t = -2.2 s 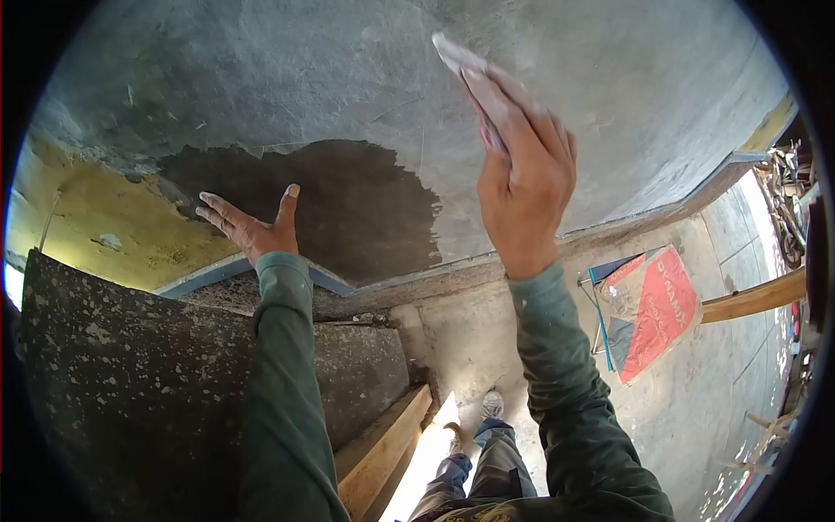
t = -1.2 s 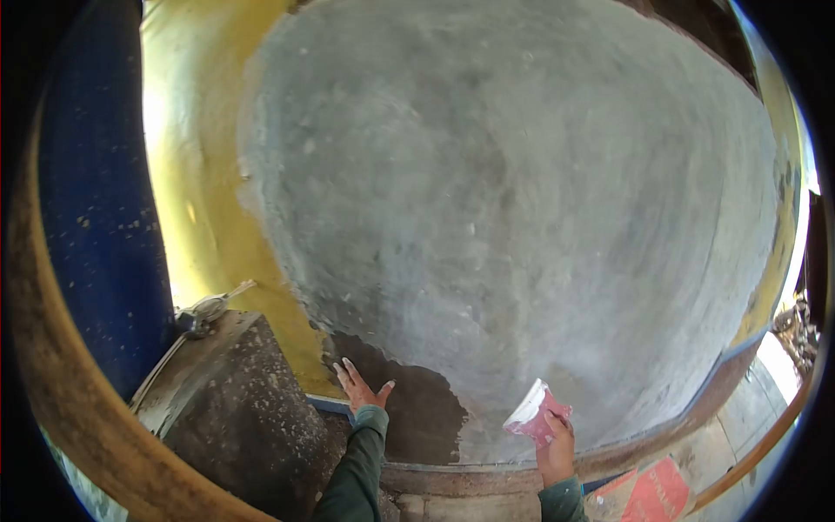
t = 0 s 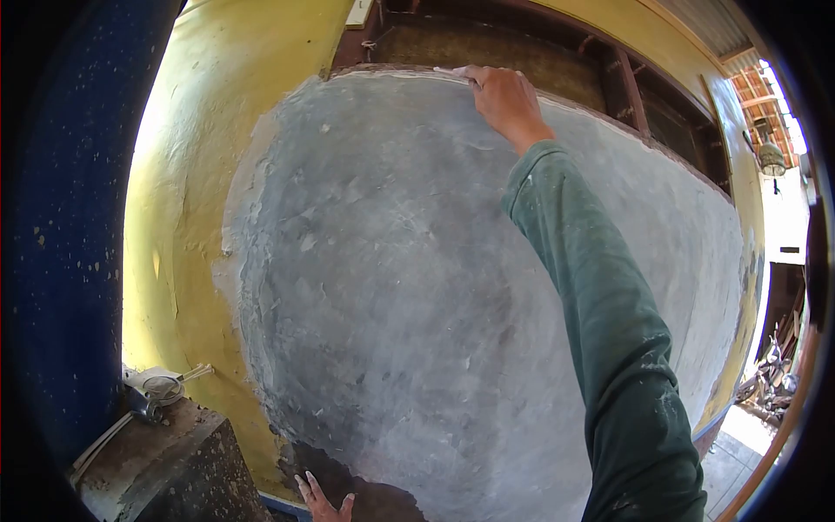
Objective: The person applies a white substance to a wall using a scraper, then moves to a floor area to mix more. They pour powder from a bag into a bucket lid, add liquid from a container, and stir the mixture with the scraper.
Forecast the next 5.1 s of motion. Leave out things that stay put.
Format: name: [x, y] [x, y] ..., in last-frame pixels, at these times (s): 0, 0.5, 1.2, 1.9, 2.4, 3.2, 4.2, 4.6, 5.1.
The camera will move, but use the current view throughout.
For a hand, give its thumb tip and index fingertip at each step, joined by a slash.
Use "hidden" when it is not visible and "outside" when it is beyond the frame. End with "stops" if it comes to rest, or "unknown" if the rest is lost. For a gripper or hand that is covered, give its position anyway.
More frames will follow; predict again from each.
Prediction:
red plastic scraper: [461, 74] [449, 88] [500, 73] [402, 72] [413, 59] [406, 63] [358, 69] [305, 87] [311, 84]
left hand: [355, 496]/[306, 472] [354, 490]/[307, 470] [365, 493]/[327, 474] [333, 399]/[300, 367] [353, 461]/[312, 438] [346, 434]/[310, 403] [345, 444]/[306, 411] [353, 481]/[314, 461] [351, 487]/[313, 462]
right hand: [475, 83]/[466, 75] [461, 100]/[454, 99] [502, 76]/[511, 79] [411, 81]/[415, 74] [425, 62]/[417, 52] [419, 71]/[419, 65] [373, 74]/[366, 70] [317, 100]/[321, 93] [322, 90]/[320, 86]

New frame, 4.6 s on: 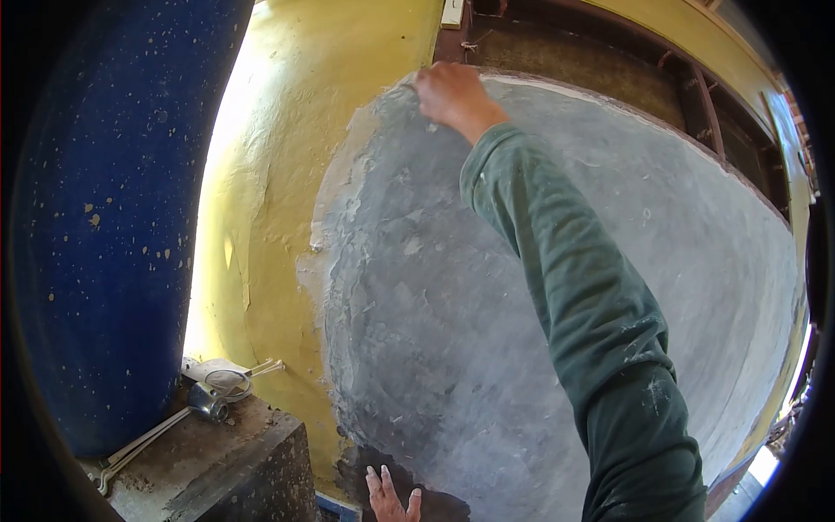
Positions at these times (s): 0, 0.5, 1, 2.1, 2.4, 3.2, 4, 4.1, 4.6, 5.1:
red plastic scraper: [412, 84] [416, 80] [449, 48] [368, 74] [383, 106] [360, 86] [410, 67] [390, 89] [363, 308] [355, 258]
left hand: [420, 490]/[383, 467] [416, 495]/[380, 468] [395, 475]/[361, 450] [399, 473]/[360, 444] unknown
right hand: [426, 97]/[429, 91] [429, 88]/[424, 84] [462, 60]/[465, 57] [386, 76]/[381, 75] [403, 105]/[395, 106] [372, 91]/[373, 88] [421, 77]/[419, 73] [403, 98]/[404, 95] [361, 338]/[364, 335] [358, 283]/[350, 274]

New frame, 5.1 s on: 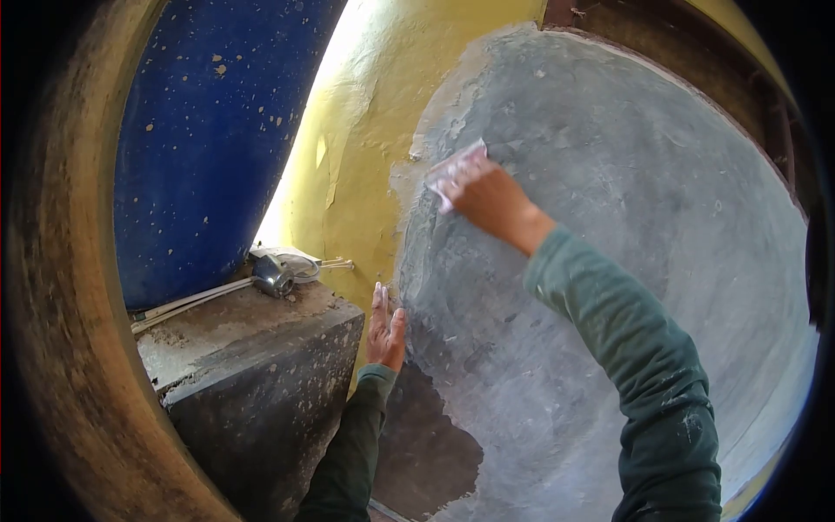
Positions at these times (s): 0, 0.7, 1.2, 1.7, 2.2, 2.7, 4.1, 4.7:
red plastic scraper: [454, 168] [439, 217] [451, 94] [506, 64] [444, 183] [500, 85] [446, 290] [450, 262]
right hand: [452, 191]/[446, 182] [412, 238]/[415, 239] [466, 94]/[458, 100] [531, 71]/[523, 71] [466, 180]/[459, 183] [508, 89]/[511, 93] [444, 324]/[450, 305] [452, 267]/[452, 268]

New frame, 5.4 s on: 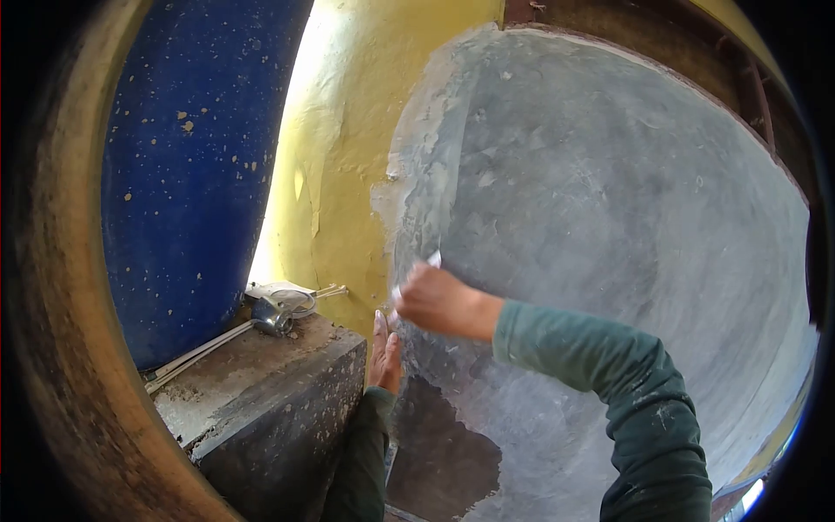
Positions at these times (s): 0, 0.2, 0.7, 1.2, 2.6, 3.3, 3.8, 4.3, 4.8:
red plastic scraper: [414, 277] [396, 204] [435, 289] [515, 456] outside hidden hidden hidden [674, 518]
left hand: [396, 333]/[378, 310] [391, 333]/[375, 312] [378, 324]/[372, 304] [402, 357]/[394, 336] [452, 434]/[433, 417] [466, 467]/[445, 449] outside outside outside
right hand: [415, 293]/[419, 292] [408, 230]/[409, 232] [429, 326]/[433, 314] [515, 485]/[517, 477] outside unknown

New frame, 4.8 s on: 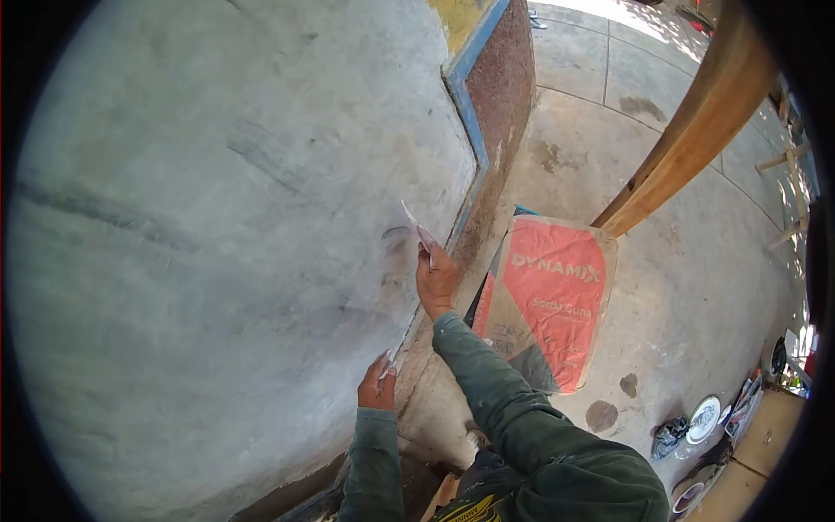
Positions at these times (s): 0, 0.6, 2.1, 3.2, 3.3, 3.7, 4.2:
red plastic scraper: [419, 228] [390, 285] [400, 272] [417, 236] [403, 254] [410, 239] [418, 224]
left hand: [392, 369]/[385, 354] [396, 383]/[392, 368] [419, 437]/[412, 422] [393, 352]/[382, 327] [397, 368]/[386, 344] [405, 411]/[393, 391] [390, 453]/[380, 436]
right hand: [424, 250]/[425, 234] [408, 305]/[403, 290] [419, 278]/[410, 263] [418, 252]/[418, 236] [408, 273]/[406, 260] [411, 257]/[410, 246] [420, 239]/[419, 222]

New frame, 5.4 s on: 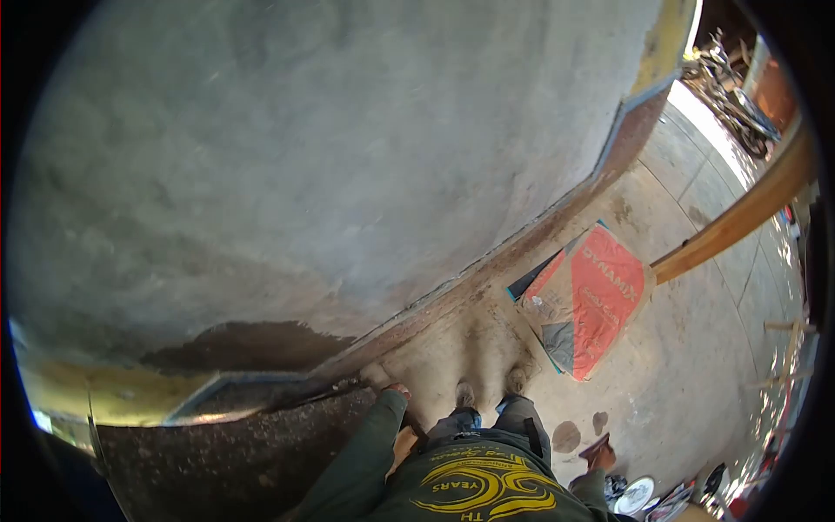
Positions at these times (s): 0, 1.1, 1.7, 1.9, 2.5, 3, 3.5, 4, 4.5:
red plastic scraper: [595, 450] [623, 462] [626, 507] [627, 508] outside outside outside outside outside
left hand: [405, 397]/[405, 392] [468, 405]/[470, 398] [493, 447]/[503, 447] [512, 467]/[524, 467] [537, 488]/[538, 477] [546, 519]/[548, 515] outside outside outside
right hand: [603, 445]/[606, 441] [605, 463]/[636, 445] [631, 489]/[640, 482] [642, 493]/[644, 488] outside outside outside outside outside

